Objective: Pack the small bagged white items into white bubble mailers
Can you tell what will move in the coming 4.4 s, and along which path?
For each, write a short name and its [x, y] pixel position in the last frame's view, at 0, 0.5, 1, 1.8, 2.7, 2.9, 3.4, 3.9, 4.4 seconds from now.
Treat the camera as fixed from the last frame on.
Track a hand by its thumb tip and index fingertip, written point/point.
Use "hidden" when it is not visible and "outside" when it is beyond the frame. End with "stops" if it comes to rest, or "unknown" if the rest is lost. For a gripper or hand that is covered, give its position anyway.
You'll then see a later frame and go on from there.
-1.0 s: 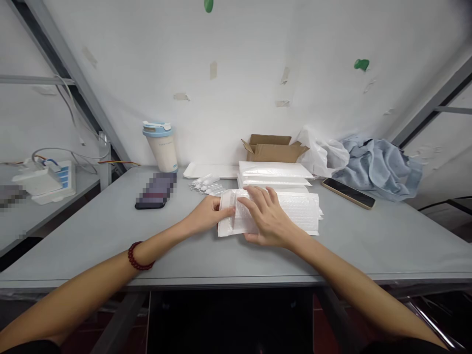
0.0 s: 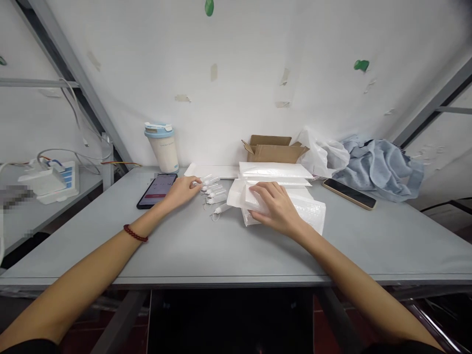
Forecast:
small bagged white item: [209, 180] [208, 181] [218, 186] [209, 184] [210, 172] [224, 181] [222, 187] [233, 204] hidden
left hand: [202, 186]/[201, 185] [202, 187]/[202, 188] [214, 188]/[212, 193] [211, 185]/[216, 184] [201, 175]/[201, 179] [215, 181]/[212, 188] [215, 184]/[210, 191] [236, 207]/[236, 208] [214, 215]/[207, 219]
right hand: [254, 209]/[250, 191] [252, 210]/[249, 192] [251, 211]/[249, 192] [249, 216]/[245, 197] [248, 215]/[245, 196] [249, 213]/[246, 194] [249, 213]/[246, 193] [247, 218]/[243, 199] [253, 208]/[251, 189]

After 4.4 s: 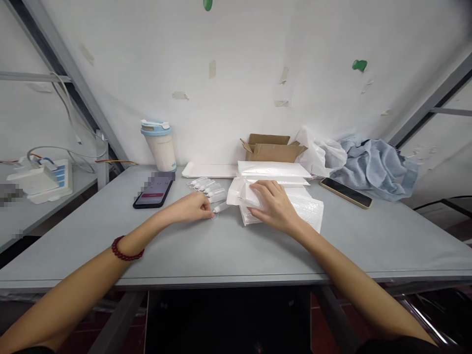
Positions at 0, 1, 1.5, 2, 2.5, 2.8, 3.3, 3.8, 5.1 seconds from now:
white bubble mailer: [277, 204] [272, 209] [270, 213] [269, 210] [269, 203] [276, 203] [278, 202] [273, 194] [282, 198]
small bagged white item: [219, 208] [234, 208] hidden hidden hidden hidden hidden hidden hidden
left hand: [213, 214]/[205, 219] [232, 209]/[230, 216] [230, 213]/[219, 225] [231, 204]/[220, 218] [231, 196]/[223, 215] [228, 199]/[235, 198] [232, 211]/[239, 210] [241, 193]/[231, 204] [210, 176]/[208, 175]
right hand: [252, 207]/[249, 189] [247, 216]/[241, 197] [243, 221]/[235, 201] [247, 219]/[240, 196] [252, 208]/[242, 197] [252, 208]/[241, 196] [247, 215]/[245, 209] [248, 211]/[243, 207] [244, 220]/[253, 208]

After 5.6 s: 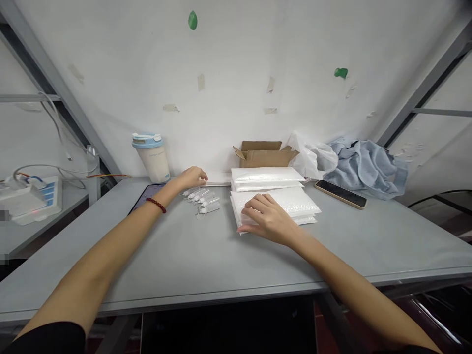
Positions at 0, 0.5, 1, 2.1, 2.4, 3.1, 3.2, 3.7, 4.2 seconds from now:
white bubble mailer: [214, 177] [210, 168] [218, 185] [269, 222] [265, 226] [270, 210] [271, 212] [271, 213] [268, 219]
small bagged white item: [209, 207] [209, 207] [209, 207] hidden hidden [208, 206] [210, 208] [200, 193] [224, 208]
left hand: [204, 183]/[206, 182] [193, 173]/[198, 173] [205, 193]/[220, 187] [231, 217]/[231, 220] [234, 215]/[223, 226] [200, 212]/[198, 217] [199, 215]/[199, 219] [194, 190]/[188, 196] [222, 210]/[222, 216]
right hand: [238, 230]/[246, 218] [238, 226]/[247, 217] [246, 221]/[233, 212] [241, 238]/[234, 201] [241, 241]/[233, 202] [250, 213]/[249, 193] [249, 215]/[247, 195] [248, 217]/[247, 198] [245, 224]/[242, 204]

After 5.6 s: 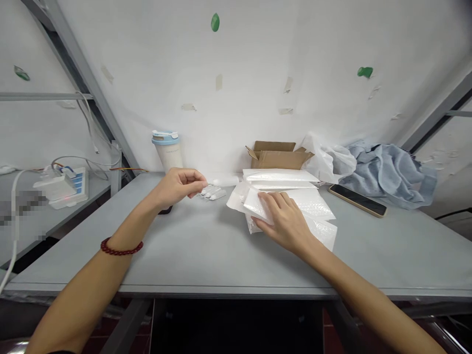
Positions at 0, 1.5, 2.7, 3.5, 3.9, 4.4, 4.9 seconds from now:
white bubble mailer: [284, 217] [284, 216] [285, 220] [274, 219] [275, 216] [270, 213] [275, 200]
small bagged white item: [217, 196] [219, 196] [234, 202] hidden hidden hidden hidden
left hand: [208, 184]/[205, 190] [213, 200]/[211, 205] [242, 213]/[244, 214] [240, 217]/[241, 219] [240, 212]/[237, 201] [241, 213]/[236, 216] [247, 210]/[249, 203]
right hand: [257, 216]/[259, 199] [257, 215]/[257, 198] [257, 222]/[252, 204] [253, 229]/[247, 207] [253, 226]/[249, 204] [254, 224]/[246, 208] [271, 209]/[254, 194]

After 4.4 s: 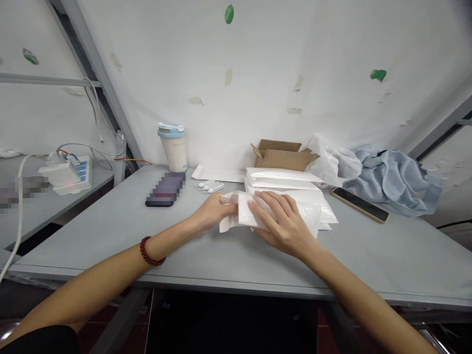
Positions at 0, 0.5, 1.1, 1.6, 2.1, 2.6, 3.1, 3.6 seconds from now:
white bubble mailer: [274, 211] [280, 199] [280, 202] [283, 207] [300, 186] [290, 196] [294, 196] [296, 197]
left hand: [244, 210]/[239, 212] [251, 207]/[252, 200] [242, 198]/[244, 213] [245, 218]/[255, 216] [249, 193]/[244, 196] [252, 200]/[255, 195] [249, 197]/[248, 205] [208, 180]/[211, 181]
right hand: [256, 222]/[251, 205] [275, 208]/[259, 192] [267, 211]/[252, 200] [268, 220]/[256, 211] [266, 204]/[274, 187] [260, 210]/[264, 203] [277, 204]/[269, 202] [261, 209]/[270, 199]

